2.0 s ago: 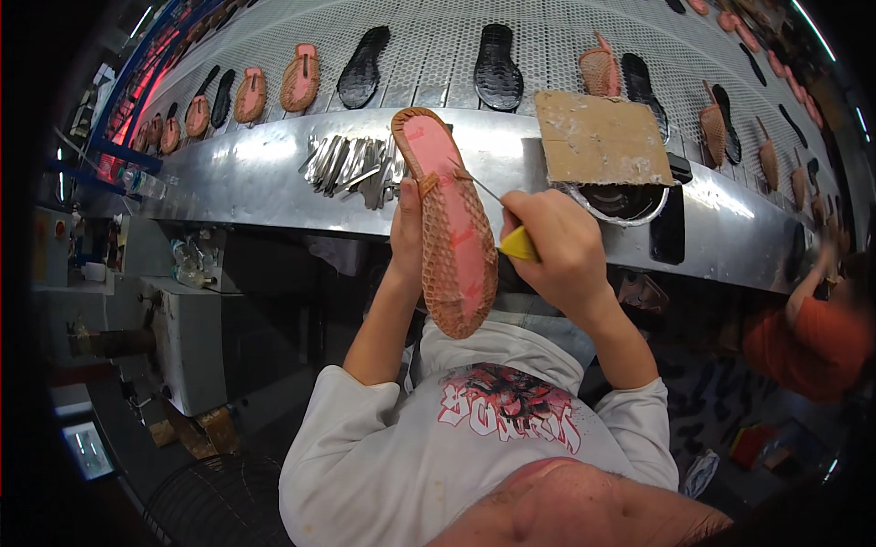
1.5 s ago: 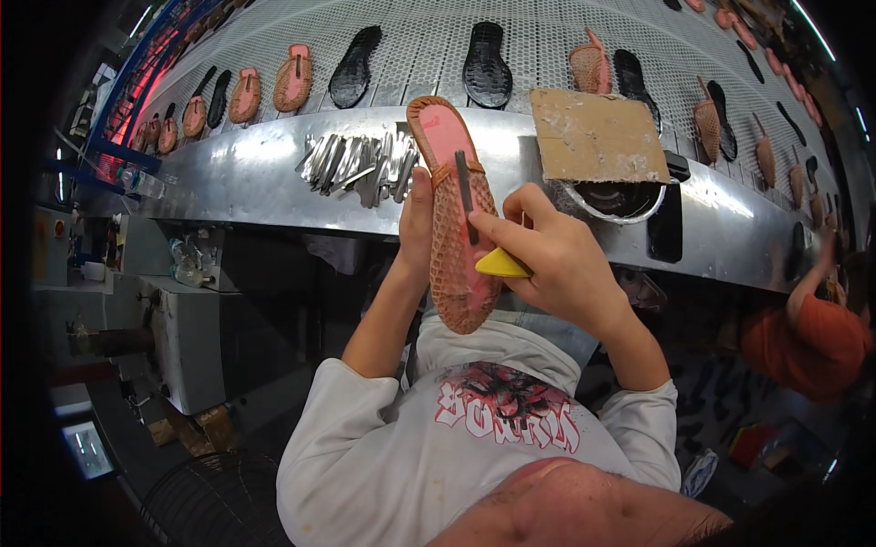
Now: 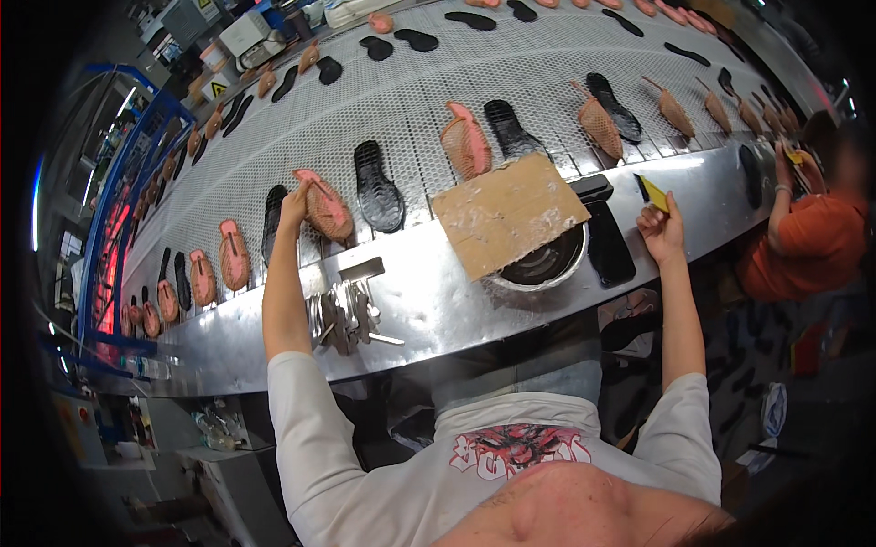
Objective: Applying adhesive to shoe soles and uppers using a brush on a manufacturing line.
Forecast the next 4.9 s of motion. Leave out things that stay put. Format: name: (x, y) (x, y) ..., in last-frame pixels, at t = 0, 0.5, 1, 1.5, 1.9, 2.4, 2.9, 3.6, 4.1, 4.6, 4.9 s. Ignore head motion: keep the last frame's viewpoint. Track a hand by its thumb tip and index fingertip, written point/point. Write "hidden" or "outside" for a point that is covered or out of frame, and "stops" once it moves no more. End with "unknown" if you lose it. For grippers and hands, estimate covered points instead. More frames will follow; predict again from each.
woven tan shoe upper with pink insole: (324, 206) (297, 205) stops
woven tan shoe upper with pink insole: (465, 142) (465, 142) (403, 147) (528, 368) (547, 376) (454, 332) (456, 328) (460, 332) (491, 335) stops
yellow glue brush: (653, 194) (646, 190) (643, 188) (556, 230) (569, 225) (620, 230) (577, 248) (572, 254) (572, 308) (568, 383) (554, 357)
flat metal shank strip: (324, 193) (299, 193) stops
left hand: (304, 177)/(310, 193) (417, 124)/(413, 127) (369, 132)/(386, 127) (473, 354)/(511, 345) (509, 334)/(547, 333) (401, 299)/(447, 283) (410, 291)/(445, 284) (417, 287)/(457, 281) (457, 283)/(502, 281) (463, 272)/(512, 276) (460, 269)/(506, 272)
right hand: (672, 191)/(658, 197) (663, 190)/(651, 195) (655, 190)/(643, 192) (573, 238)/(540, 218) (586, 231)/(546, 240) (611, 240)/(607, 233) (574, 259)/(569, 243) (578, 250)/(563, 239) (561, 334)/(556, 324) (562, 382)/(546, 371) (550, 383)/(530, 367)

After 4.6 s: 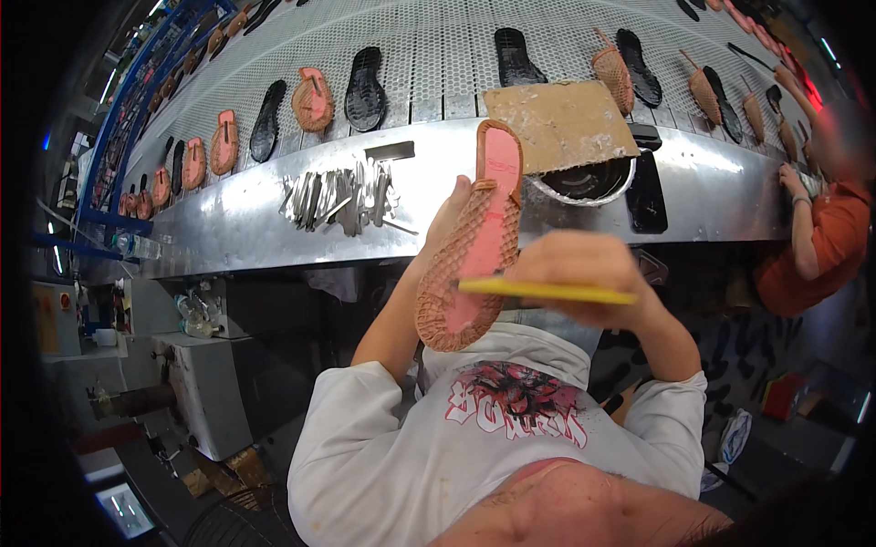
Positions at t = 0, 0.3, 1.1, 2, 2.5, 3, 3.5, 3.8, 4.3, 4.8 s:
woven tan shoe upper with pink insole: (475, 241) (477, 237) (456, 216) (334, 257) (334, 258) (409, 251) (432, 247) (430, 239) (393, 102) (397, 77)
yellow glue brush: (545, 290) (535, 256) (532, 216) (415, 245) (454, 260) (455, 239) (476, 258) (492, 248) (699, 169) (683, 153)
flat metal shank strip: hidden hidden hidden (389, 225) (436, 239) (403, 191) (426, 217) (429, 213) (395, 80) (401, 64)
left hand: (460, 162)/(509, 182) (458, 157)/(504, 178) (425, 146)/(477, 167) (288, 235)/(324, 215) (284, 239)/(322, 214) (352, 224)/(412, 211) (378, 213)/(441, 206) (376, 198)/(441, 194) (373, 59)/(396, 78) (347, 58)/(351, 64)
right hand: (537, 289)/(523, 268) (525, 286)/(508, 260) (518, 243)/(512, 230) (436, 245)/(413, 223) (473, 253)/(468, 246) (450, 226)/(428, 197) (472, 262)/(440, 225) (484, 251)/(447, 222) (717, 156)/(701, 159) (699, 151)/(686, 153)

